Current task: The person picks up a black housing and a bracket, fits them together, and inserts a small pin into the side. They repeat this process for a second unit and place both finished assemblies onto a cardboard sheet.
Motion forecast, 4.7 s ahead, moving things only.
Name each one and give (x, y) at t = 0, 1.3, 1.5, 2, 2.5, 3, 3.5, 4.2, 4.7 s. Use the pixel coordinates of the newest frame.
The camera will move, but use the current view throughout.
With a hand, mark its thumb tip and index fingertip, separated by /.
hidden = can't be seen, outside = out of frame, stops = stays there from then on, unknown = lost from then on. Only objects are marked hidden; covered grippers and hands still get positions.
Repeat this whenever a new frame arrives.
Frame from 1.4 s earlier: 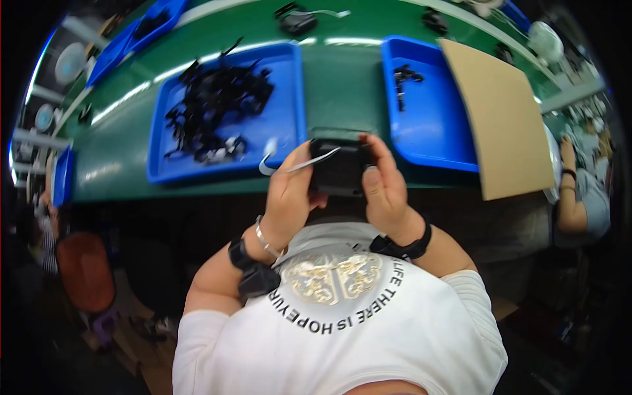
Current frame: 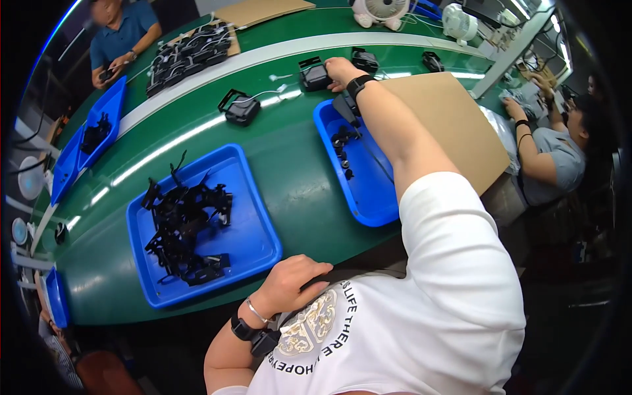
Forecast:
black housing with fitted bracket: (316, 76) (356, 67) stops
brown cardboard sheet: (449, 123) (433, 124) (441, 131) (143, 371) outside hidden hidden hidden hidden
black housing with white cable: hidden hidden hidden hidden hidden hidden hidden (209, 51) (161, 90)
left hand: (323, 284)/(329, 269) (308, 305)/(304, 287) (298, 329)/(294, 310) outside/(203, 384) outside outside (176, 326)/(168, 322) (226, 322)/(197, 315) (197, 321)/(165, 309)
right hand: (322, 65)/(321, 73) (430, 134)/(421, 124) (412, 142)/(405, 118) (255, 337)/(221, 326) (307, 326)/(290, 311) (366, 242)/(358, 231) (288, 80)/(287, 67) (206, 65)/(210, 45) (176, 102)/(150, 72)

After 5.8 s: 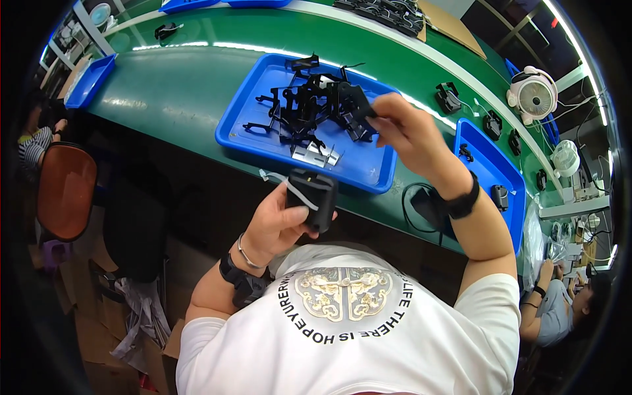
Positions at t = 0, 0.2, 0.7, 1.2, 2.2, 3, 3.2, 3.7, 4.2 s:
black housing with white cable: (311, 198) (328, 188) (367, 210) (380, 208) (390, 194) (389, 200) stops
black U-shaped bracket: (357, 107) (396, 176) (393, 234) (407, 221) (396, 223) (388, 229) (394, 235) (393, 237) (399, 233)
small black knob screw: hidden hidden hidden hidden hidden (458, 195) (426, 214) (416, 212) (420, 214)
left hand: (304, 213)/(318, 182) (321, 198)/(328, 169) (366, 221)/(364, 188) (382, 207)/(377, 187) (395, 207)/(382, 168) (390, 212)/(382, 174) (394, 222)/(389, 178) (397, 226)/(389, 182) (401, 223)/(392, 181)
right hand: (373, 132)/(374, 118) (392, 226)/(399, 208) (393, 258)/(403, 246) (396, 252)/(408, 242) (452, 179)/(452, 169) (461, 201)/(463, 189) (427, 221)/(434, 206) (413, 217)/(424, 207) (422, 213)/(418, 214)

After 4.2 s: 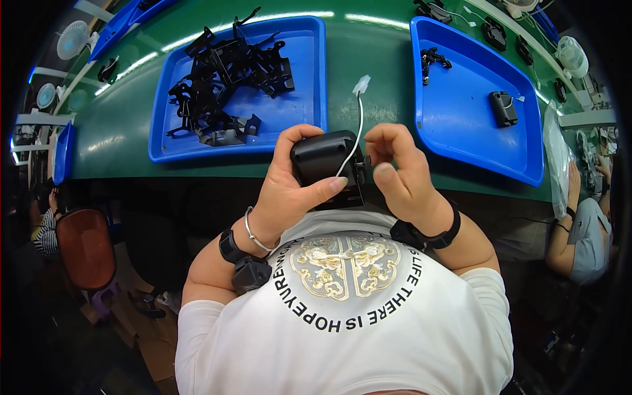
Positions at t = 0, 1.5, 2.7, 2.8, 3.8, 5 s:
black housing with white cable: (325, 164) (330, 166) (311, 148) (313, 147) (300, 138) (305, 142)
black U-shaped bracket: (343, 199) (348, 201) (339, 170) (346, 164) (338, 146) (339, 169)
small black knob screw: (366, 167) (367, 166) (335, 130) (337, 131) (315, 120) (327, 130)
left hand: (343, 184)/(320, 133) (347, 185)/(327, 137) (322, 161)/(298, 133) (321, 160)/(297, 133) (312, 149)/(286, 124) (313, 154)/(292, 126)
right hand: (365, 167)/(368, 164) (352, 155)/(366, 146) (360, 222)/(335, 156) (355, 211)/(334, 148) (346, 214)/(328, 135) (358, 146)/(340, 105)

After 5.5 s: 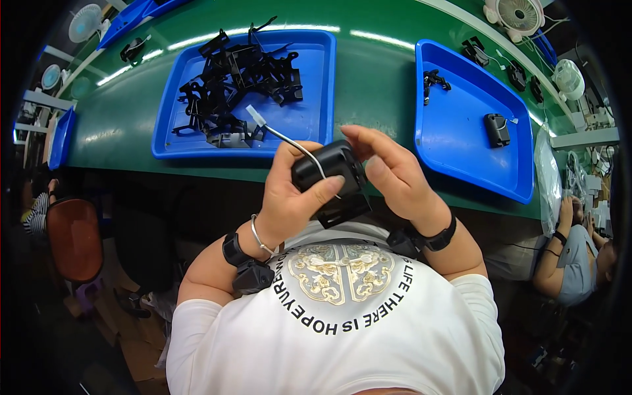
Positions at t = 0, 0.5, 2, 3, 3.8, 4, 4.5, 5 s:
black housing with white cable: (328, 173) (325, 173) (334, 182) (332, 182) (326, 187) (319, 188) (298, 170) (287, 165)
black U-shaped bracket: (344, 210) (343, 209) (336, 164) (330, 147) (322, 152) (315, 152) (286, 140) (274, 134)
small black knob screw: hidden hidden (464, 135) (366, 183) (370, 183) (403, 194) (391, 165) (378, 138)
left hand: (339, 184)/(321, 153) (333, 186)/(315, 153) (328, 196)/(336, 141) (328, 168)/(317, 136) (313, 171)/(313, 139) (306, 172)/(307, 138) (284, 164)/(276, 126) (273, 161)/(265, 123)
right hand: (359, 160)/(347, 137) (353, 169)/(343, 142) (471, 133)/(473, 136) (369, 194)/(374, 178) (379, 176)/(358, 166) (410, 187)/(394, 179) (355, 127)/(355, 117) (365, 117)/(366, 109)

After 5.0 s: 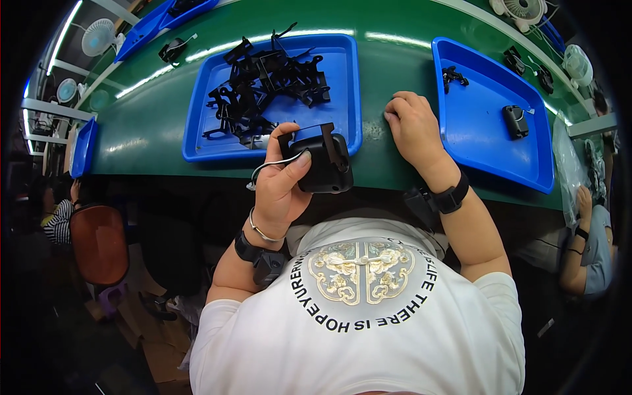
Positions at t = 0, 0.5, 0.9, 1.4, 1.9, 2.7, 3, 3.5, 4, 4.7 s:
black housing with white cable: (321, 163) (322, 168) (326, 173) (302, 173) (307, 178) (309, 194) (302, 188) (310, 187) (321, 181) (327, 168)
black U-shaped bracket: (307, 133) (308, 137) (314, 141) (285, 144) (293, 149) (296, 167) (287, 159) (296, 157) (309, 149) (320, 139)
small black knob screw: (405, 133) (391, 112) (391, 112) (391, 112) (391, 112) (391, 112) (391, 112) (390, 117) (347, 184) (357, 165)
left hand: (308, 159)/(298, 124) (309, 161)/(297, 128) (310, 164)/(303, 128) (286, 170)/(280, 135) (293, 172)/(282, 139) (291, 185)/(285, 145) (285, 184)/(282, 143) (290, 178)/(289, 140) (307, 173)/(299, 138) (330, 174)/(308, 132)
right hand: (390, 116)/(390, 108) (358, 145)/(356, 137) (374, 154)/(371, 162) (387, 142)/(386, 128) (343, 161)/(334, 147) (355, 151)/(351, 143) (396, 114)/(396, 98) (390, 127)/(389, 113) (356, 193)/(355, 174) (359, 162)/(364, 157)

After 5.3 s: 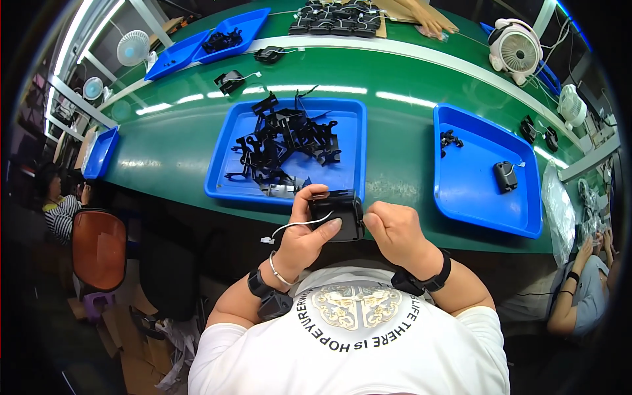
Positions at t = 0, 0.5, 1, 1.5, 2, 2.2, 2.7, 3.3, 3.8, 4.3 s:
black housing with white cable: (335, 218) (330, 212) (325, 210) (329, 213) (325, 217) (328, 215) (339, 218) (322, 198) (316, 198) (325, 196)
black U-shaped bracket: (333, 196) (326, 191) (318, 190) (324, 193) (321, 198) (323, 197) (328, 202) (308, 193) (304, 195) (314, 192)
small black knob screw: (363, 217) (358, 212) (354, 207) (357, 207) (362, 208) (363, 208) (367, 208) (347, 188) (336, 186) (336, 184)
left hand: (337, 223)/(323, 187) (334, 219)/(318, 185) (331, 220)/(313, 185) (332, 224)/(315, 187) (327, 228)/(308, 190) (331, 229)/(311, 192) (341, 228)/(331, 194) (333, 210)/(313, 185) (330, 206)/(308, 185) (335, 202)/(314, 181)
right hand: (363, 222)/(369, 211) (359, 218)/(367, 214) (362, 209)/(368, 213) (355, 210)/(362, 210) (353, 211)/(353, 207) (354, 210)/(352, 204) (381, 199)/(366, 191) (355, 245)/(353, 190) (356, 230)/(363, 171) (348, 242)/(353, 177)

